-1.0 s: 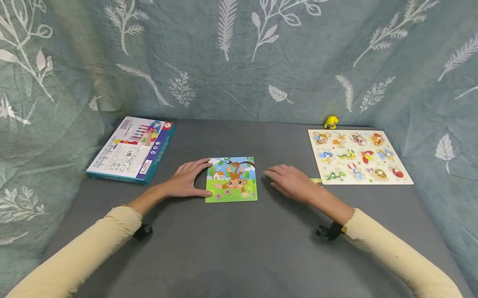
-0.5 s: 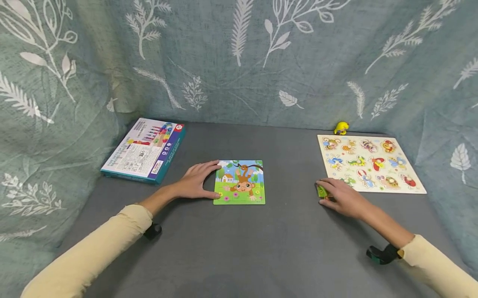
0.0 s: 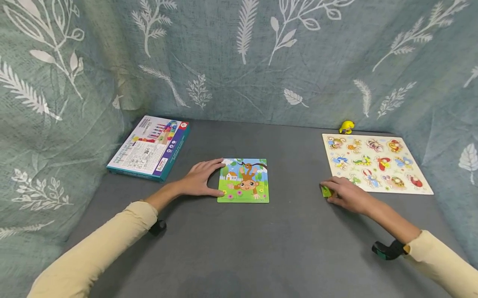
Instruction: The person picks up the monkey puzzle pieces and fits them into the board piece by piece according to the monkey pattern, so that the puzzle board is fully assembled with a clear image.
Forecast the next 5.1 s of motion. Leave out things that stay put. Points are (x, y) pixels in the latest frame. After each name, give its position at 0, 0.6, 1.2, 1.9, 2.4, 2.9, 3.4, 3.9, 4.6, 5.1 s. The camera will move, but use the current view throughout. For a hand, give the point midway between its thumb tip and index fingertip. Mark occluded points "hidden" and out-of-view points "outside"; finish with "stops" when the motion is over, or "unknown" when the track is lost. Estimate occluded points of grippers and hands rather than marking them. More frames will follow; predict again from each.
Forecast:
green jigsaw puzzle piece: (326, 191) (325, 193) (323, 192) (319, 191) (315, 184) (291, 188) (278, 184) (268, 189) (259, 191) (258, 194)
right hand: (311, 191) (309, 192) (306, 192) (303, 192) (298, 185) (275, 188) (266, 180) (258, 183) (245, 192) (243, 194)

